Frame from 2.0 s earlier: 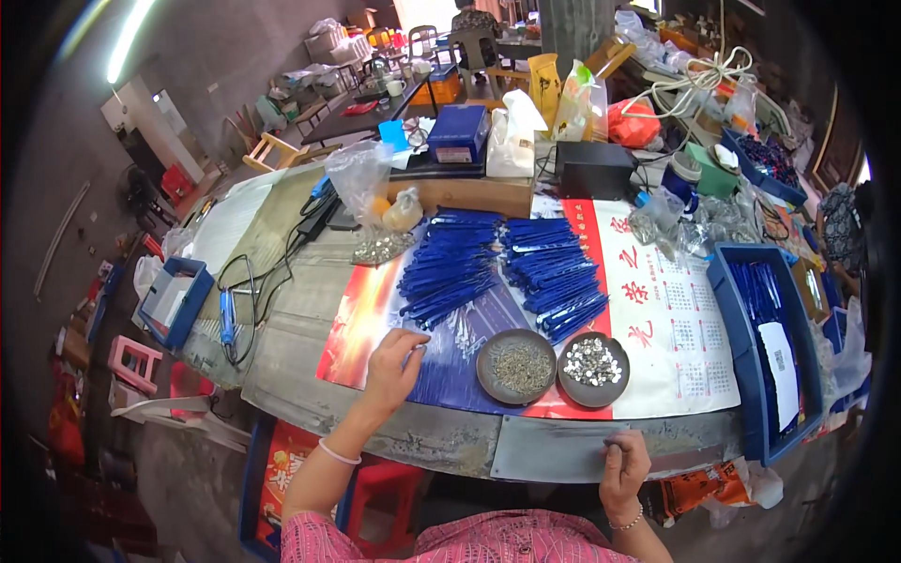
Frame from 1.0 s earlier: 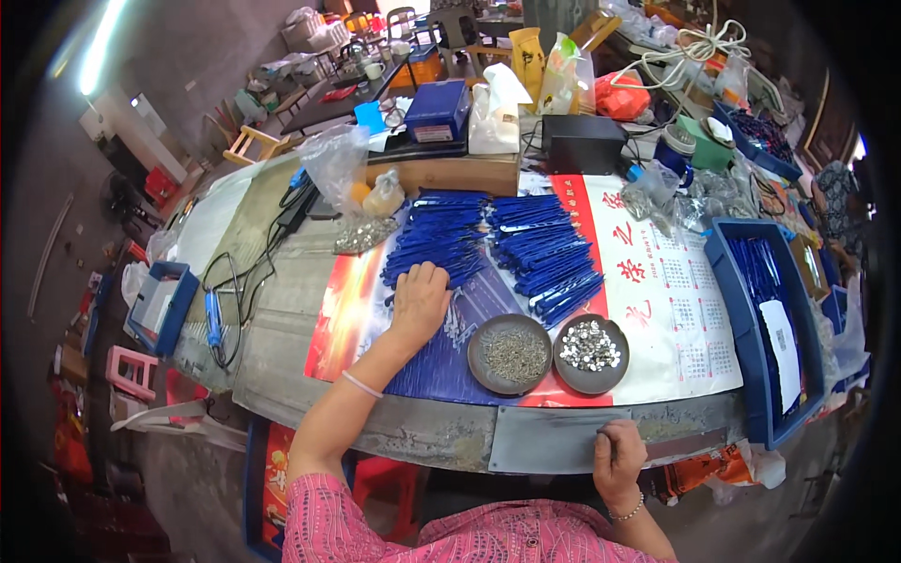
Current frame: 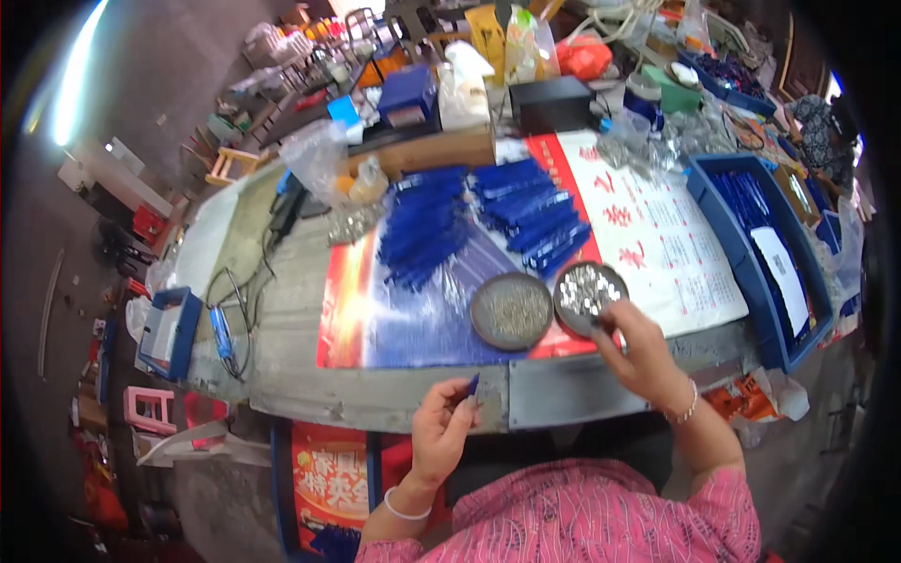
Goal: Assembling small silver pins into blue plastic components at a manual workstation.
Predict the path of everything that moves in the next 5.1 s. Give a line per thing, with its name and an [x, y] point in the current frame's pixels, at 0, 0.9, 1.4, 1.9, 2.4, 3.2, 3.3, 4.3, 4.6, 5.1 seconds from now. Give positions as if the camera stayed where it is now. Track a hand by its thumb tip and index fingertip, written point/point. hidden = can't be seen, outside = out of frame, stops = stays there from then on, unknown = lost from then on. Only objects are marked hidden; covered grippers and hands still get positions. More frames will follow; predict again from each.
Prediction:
blue plastic stick: [472, 387] [499, 417] [508, 421] [514, 419] [531, 420] [562, 442] [563, 443] hidden hidden [550, 411]
left hand: [469, 400]/[470, 384] [495, 429]/[497, 413] [505, 434]/[506, 417] [509, 433]/[514, 414] [525, 429]/[532, 414] [545, 448]/[550, 432] [545, 449]/[550, 432] [544, 454]/[544, 439] [540, 426]/[550, 408] [545, 417]/[551, 403]
right hand: [602, 335]/[606, 323] [527, 308]/[527, 303] [511, 310]/[519, 300] [534, 311]/[529, 306] [554, 350]/[546, 336] [568, 420]/[565, 407] [568, 422]/[565, 409] [564, 455]/[559, 442] [573, 424]/[562, 406] [598, 342]/[605, 333]

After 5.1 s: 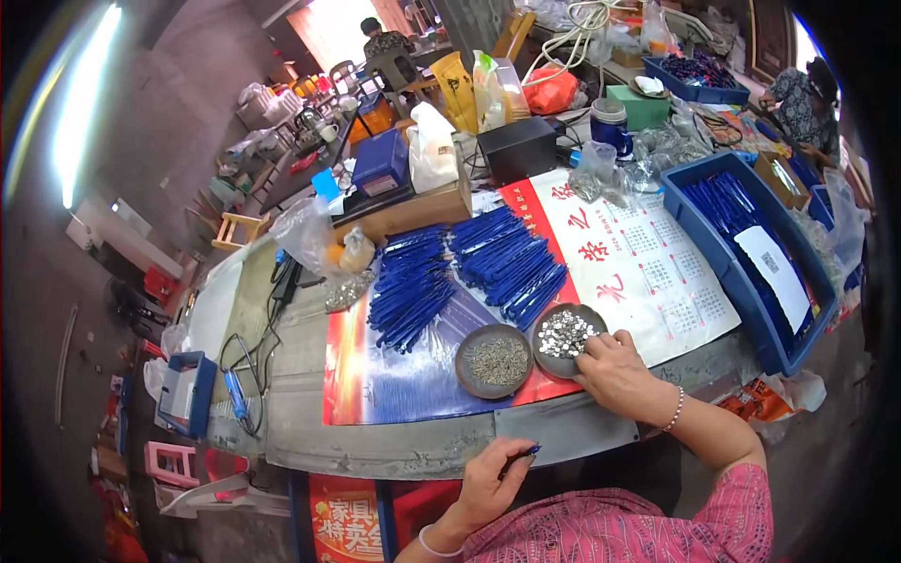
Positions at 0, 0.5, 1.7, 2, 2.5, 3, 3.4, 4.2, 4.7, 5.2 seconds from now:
blue plastic stick: [532, 450] [530, 454] [528, 446] [534, 435] [543, 436] [538, 437] [542, 442] [556, 440] [561, 450] [548, 451]
left hand: [528, 456]/[532, 443] [527, 460]/[531, 447] [525, 457]/[527, 440] [530, 449]/[532, 428] [540, 456]/[541, 433] [540, 456]/[533, 439] [542, 459]/[536, 441] [553, 462]/[552, 444] [557, 469]/[556, 451] [545, 469]/[537, 454]
right hand: [583, 378]/[589, 368] [583, 379]/[590, 370] [575, 434]/[572, 426] [555, 453]/[560, 442] [549, 449]/[554, 437] [544, 441]/[547, 432] [544, 449]/[552, 438] [543, 450]/[567, 447] [570, 428]/[609, 373] [545, 458]/[562, 439]

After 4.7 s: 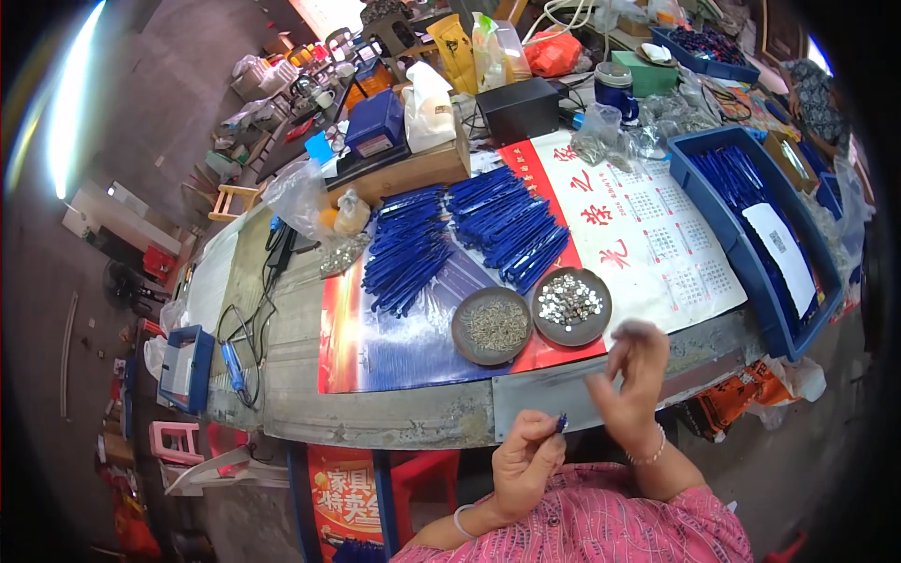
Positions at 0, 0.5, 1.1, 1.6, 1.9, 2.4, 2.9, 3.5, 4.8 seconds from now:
blue plastic stick: [560, 424] [546, 424] [558, 426] [562, 400] [556, 378] [499, 393] [514, 391] [523, 400] [565, 443]
left hand: [555, 443]/[555, 425] [544, 443]/[534, 428] [554, 446]/[548, 431] [554, 406]/[563, 389] [584, 380]/[593, 369] [520, 397]/[535, 386] [508, 404]/[515, 386] [524, 415]/[527, 393] [553, 451]/[561, 433]
right hand: [570, 401]/[611, 343] [543, 431]/[561, 412] [569, 402]/[588, 416] [644, 376]/[641, 388] [645, 380]/[643, 384] [633, 387]/[640, 388] [584, 388]/[581, 378] [546, 377]/[547, 369] [592, 430]/[593, 417]

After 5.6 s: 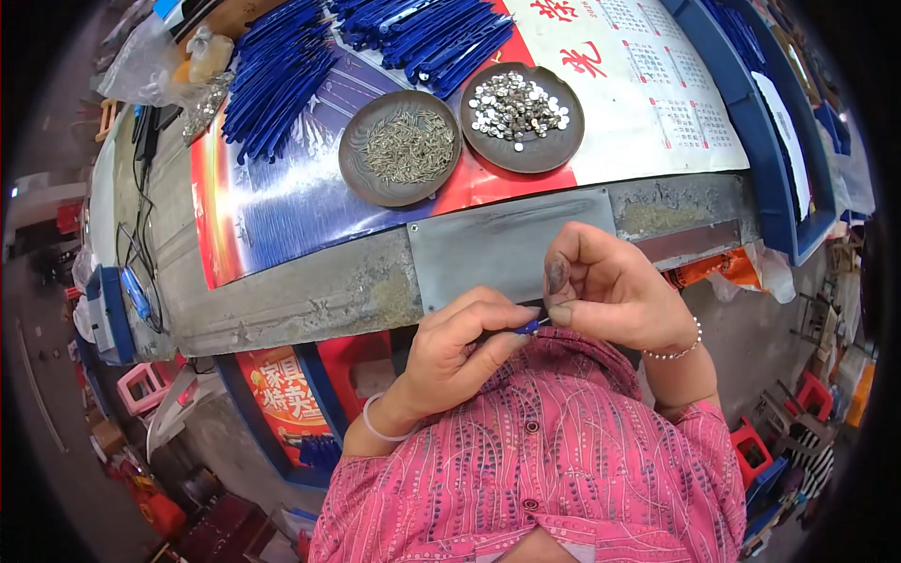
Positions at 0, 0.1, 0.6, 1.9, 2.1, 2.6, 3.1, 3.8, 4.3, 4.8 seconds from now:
blue plastic stick: [525, 328] [519, 343] [527, 344] [542, 315] [546, 296] [533, 259] [542, 262] [524, 277] [510, 285] [557, 227]
small silver pin: [543, 321] [539, 336] [544, 339] hidden hidden hidden hidden hidden hidden hidden
left hand: [520, 340]/[527, 315] [533, 357]/[527, 332] [537, 363]/[533, 335] [565, 335]/[552, 309] [567, 319]/[559, 293] [535, 284]/[529, 254] [533, 288]/[539, 244] [513, 298]/[508, 280] [501, 306]/[498, 287] [537, 237]/[556, 215]
right hand: [558, 317]/[562, 283] [556, 331]/[549, 295] [567, 336]/[556, 309] [587, 323]/[590, 297] [579, 306]/[579, 289] [562, 237]/[570, 244] [576, 244]/[576, 263] [525, 289]/[541, 293] [561, 234]/[556, 263] [670, 230]/[648, 226]

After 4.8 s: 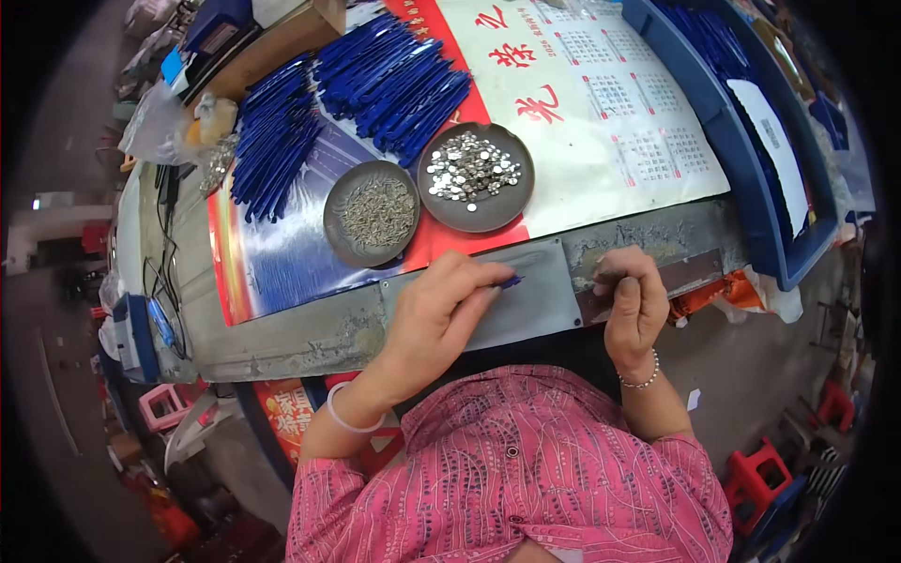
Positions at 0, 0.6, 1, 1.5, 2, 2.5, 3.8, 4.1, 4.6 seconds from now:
blue plastic stick: [505, 283] [471, 278] [478, 276] [453, 321] [446, 339] [467, 348] [452, 343] stops
left hand: [487, 293]/[503, 272] [455, 295]/[482, 274] [512, 289]/[532, 267] [443, 345]/[448, 307] [448, 366]/[430, 335] [462, 367]/[452, 337] [451, 371]/[441, 354] [451, 368]/[440, 348] [447, 370]/[436, 343]
right hand: [624, 277]/[605, 273] [601, 287]/[598, 284] [594, 283]/[590, 283] [492, 338]/[497, 327] [434, 347]/[452, 341] [449, 335]/[467, 327] [451, 349]/[463, 343] [452, 354]/[457, 348] [432, 358]/[449, 342]

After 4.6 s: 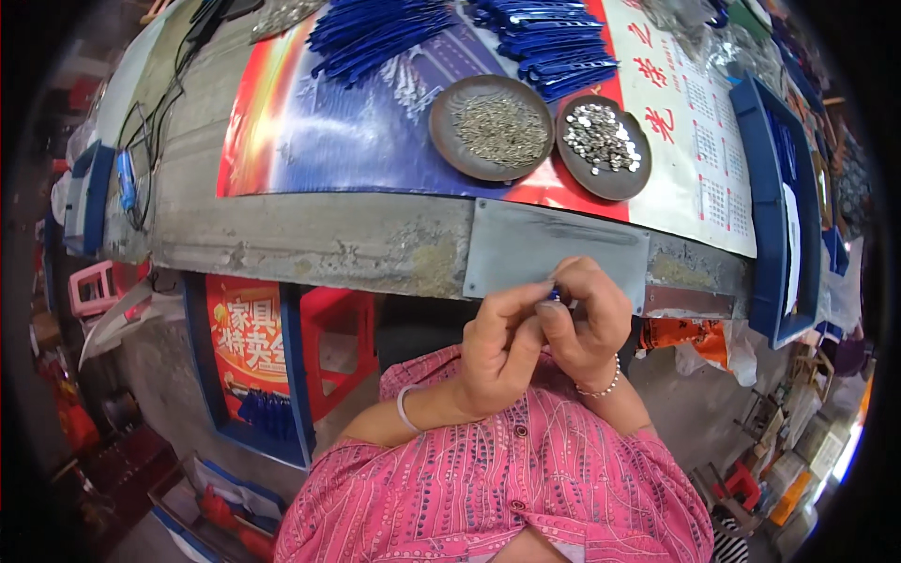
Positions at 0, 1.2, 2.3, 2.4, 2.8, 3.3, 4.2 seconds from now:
blue plastic stick: [553, 296] [498, 310] hidden hidden hidden hidden hidden
left hand: [534, 318]/[535, 285] [493, 326]/[492, 301] [257, 400]/[252, 393] [242, 394]/[237, 385] [356, 177]/[362, 151] [404, 55]/[403, 39] [398, 284]/[397, 262]
right hand: [536, 299]/[553, 288] [542, 266]/[529, 276] [462, 356]/[461, 329] [469, 353]/[463, 329] [598, 278]/[597, 270] [607, 272]/[611, 269] [511, 136]/[513, 125]

